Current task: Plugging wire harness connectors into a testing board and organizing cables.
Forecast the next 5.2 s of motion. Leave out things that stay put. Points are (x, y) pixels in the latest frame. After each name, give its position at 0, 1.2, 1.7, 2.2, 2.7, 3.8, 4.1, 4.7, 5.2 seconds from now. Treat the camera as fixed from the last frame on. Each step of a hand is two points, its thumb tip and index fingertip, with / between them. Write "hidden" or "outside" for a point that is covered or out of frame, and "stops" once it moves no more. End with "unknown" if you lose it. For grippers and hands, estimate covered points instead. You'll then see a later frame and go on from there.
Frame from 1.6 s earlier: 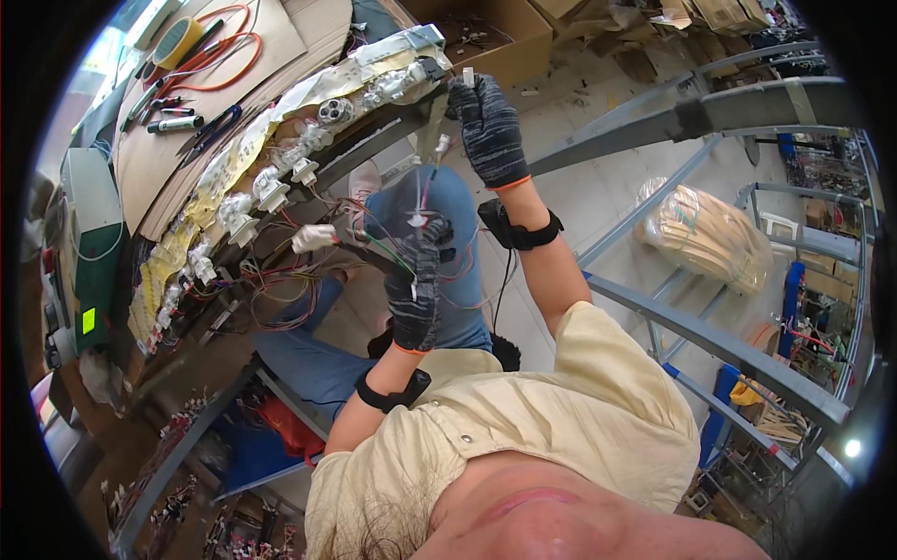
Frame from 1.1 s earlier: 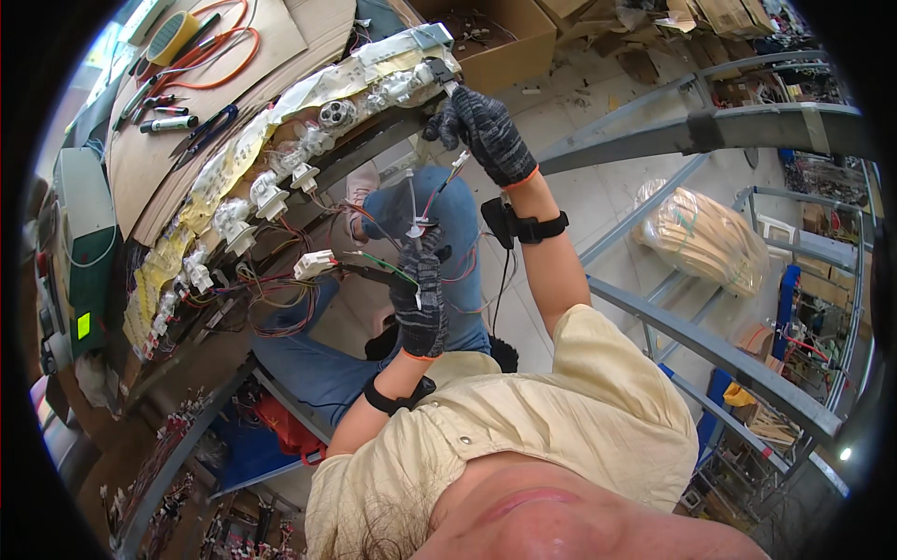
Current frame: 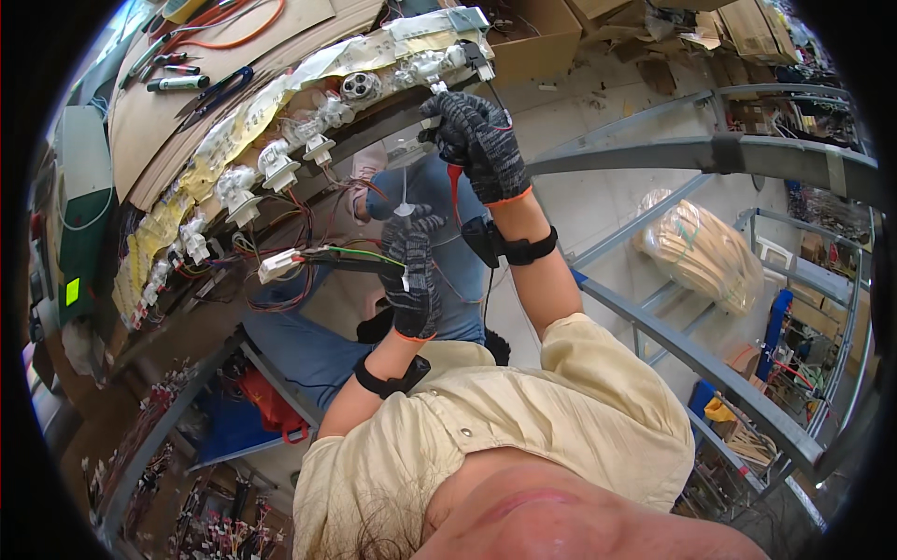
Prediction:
multicolored wire harness with white connectors: (350, 259) (352, 217) (344, 211) (346, 221) (320, 251) (299, 265) (297, 264) (291, 276) (300, 260)
left hand: (422, 245)/(427, 228) (424, 193)/(445, 200) (416, 193)/(410, 178) (434, 218)/(400, 189) (391, 227)/(401, 198) (406, 207)/(409, 186) (405, 206)/(419, 186) (416, 227)/(414, 193) (201, 258)/(195, 249)
right hand: (446, 102)/(431, 113) (425, 113)/(415, 115) (421, 97)/(417, 110) (420, 94)/(415, 103) (400, 153)/(406, 136) (396, 113)/(398, 66) (398, 106)/(390, 77) (380, 86)/(379, 55) (372, 75)/(378, 46)

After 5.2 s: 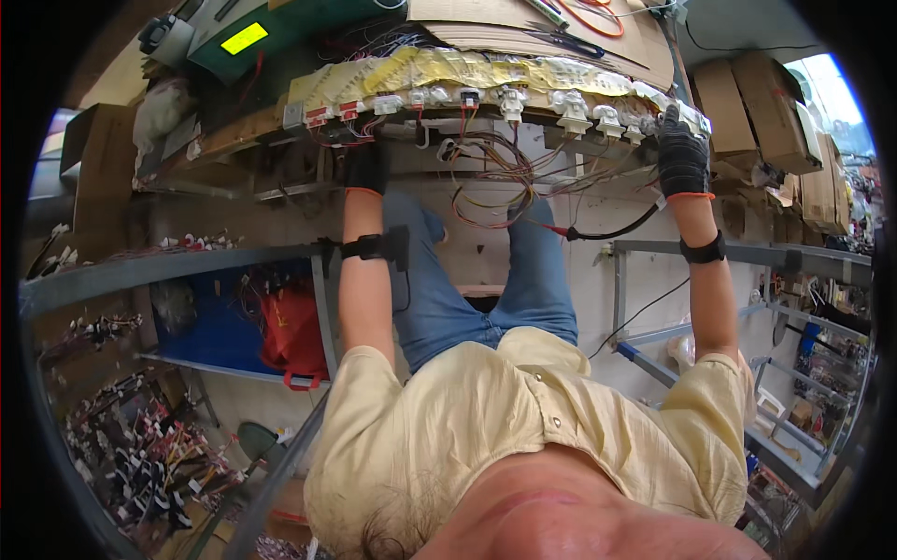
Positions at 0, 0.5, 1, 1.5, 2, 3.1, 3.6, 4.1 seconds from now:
multicolored wire harness with white connectors: (519, 196) (534, 194) (531, 184) (517, 180) (527, 173) (527, 173) (501, 171) (547, 164)
white marker with black cap: (547, 13) (547, 13) (547, 13) (547, 13) (547, 13) (570, 87) (546, 70) (495, 62)
left hand: (378, 138)/(376, 127) (454, 133)/(447, 133) (453, 126)/(443, 125) (433, 170)/(427, 172) (454, 53)/(462, 22) (492, 229)/(491, 222) (464, 184)/(464, 170) (460, 65)/(433, 23)
right hand: (668, 122)/(674, 109) (662, 126)/(679, 110) (674, 118)/(679, 110) (676, 134)/(677, 111) (637, 164)/(651, 136) (513, 81)/(528, 85) (491, 81)/(503, 84) (473, 157)/(476, 143)

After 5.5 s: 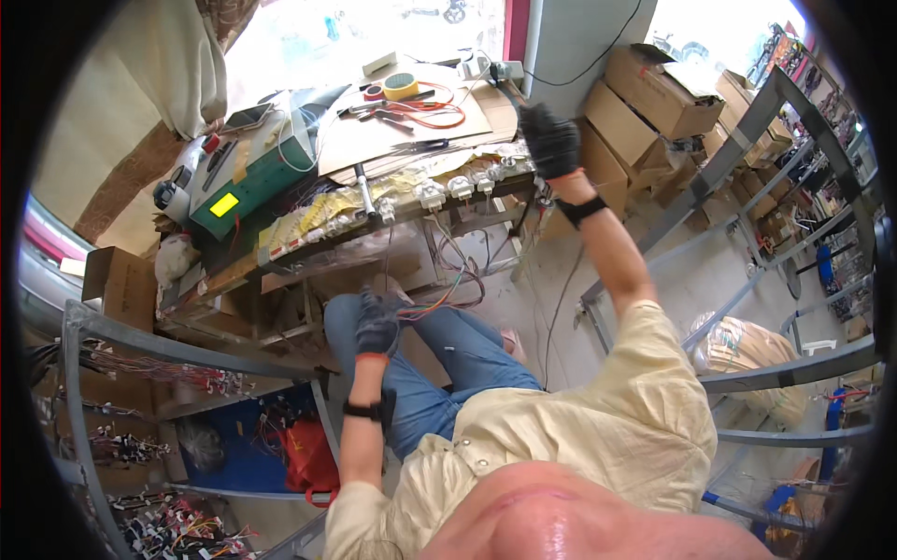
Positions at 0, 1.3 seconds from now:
multicolored wire harness with white connectors: (448, 287) (468, 375)
left hand: (390, 313)/(387, 290) (411, 508)/(405, 493)
right hand: (520, 125)/(530, 121) (494, 300)/(480, 296)

